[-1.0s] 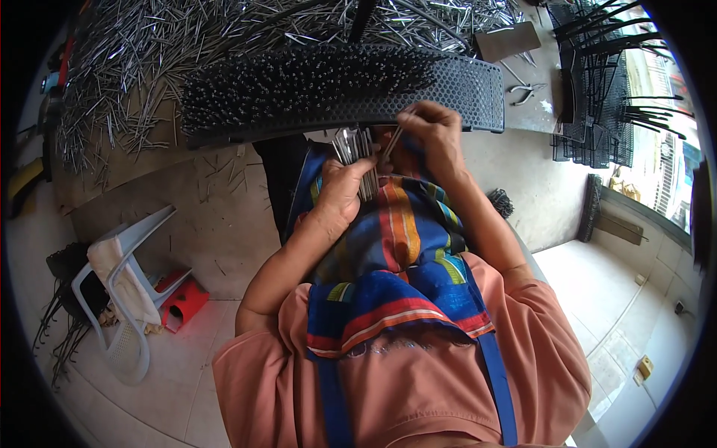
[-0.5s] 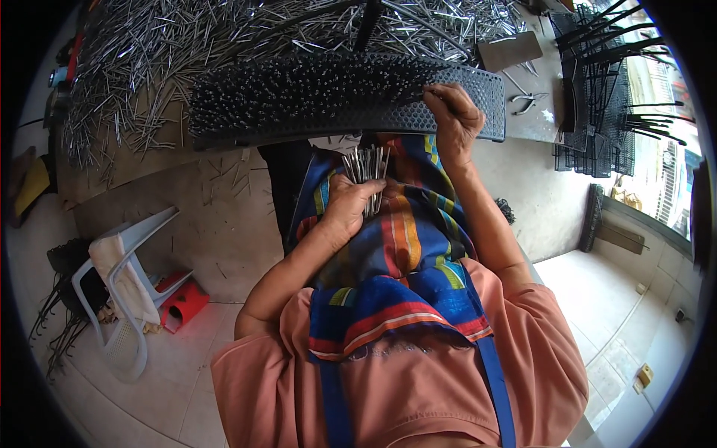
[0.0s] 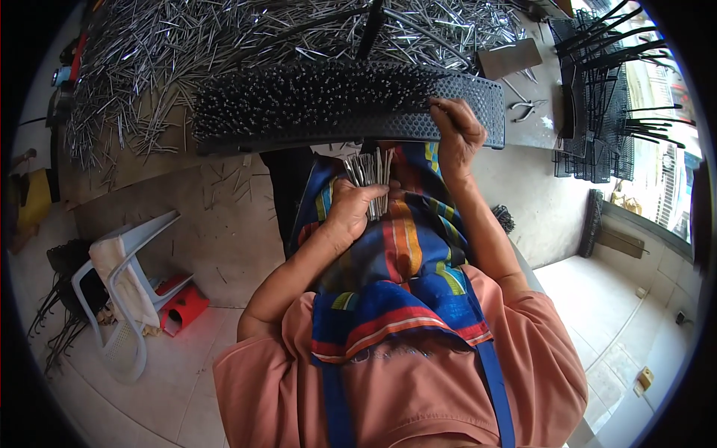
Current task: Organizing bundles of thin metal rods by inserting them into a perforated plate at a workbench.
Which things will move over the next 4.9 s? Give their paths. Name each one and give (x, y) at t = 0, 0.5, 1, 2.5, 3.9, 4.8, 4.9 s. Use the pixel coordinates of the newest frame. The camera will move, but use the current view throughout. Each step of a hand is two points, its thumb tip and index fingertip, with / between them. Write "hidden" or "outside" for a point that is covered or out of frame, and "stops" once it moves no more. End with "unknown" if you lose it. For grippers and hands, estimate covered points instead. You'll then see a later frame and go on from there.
bundle of thin metal rods: (371, 181) (371, 178) (374, 180) (368, 179) (347, 176) stops
left hand: (387, 187)/(391, 171) (387, 185)/(388, 170) (389, 189)/(391, 175) (388, 184)/(388, 162) (363, 181)/(363, 169) stops
right hand: (436, 110)/(435, 104) (422, 131)/(423, 123) (407, 149)/(405, 135) (388, 156)/(389, 154) (364, 123)/(361, 116) (360, 114)/(360, 105) (359, 115)/(358, 107)

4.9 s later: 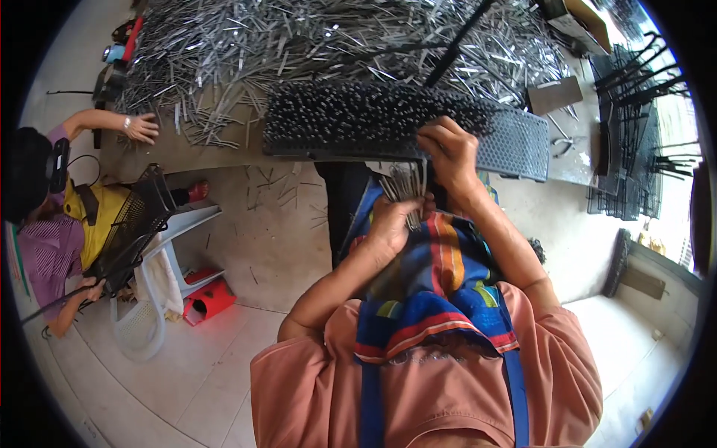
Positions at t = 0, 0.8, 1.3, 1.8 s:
left hand: (422, 199)/(422, 186) (420, 199)/(423, 187) (422, 195)/(422, 186) (434, 189)/(437, 180)
right hand: (423, 138)/(422, 131) (448, 131)/(450, 127) (436, 137)/(437, 129) (431, 174)/(432, 175)

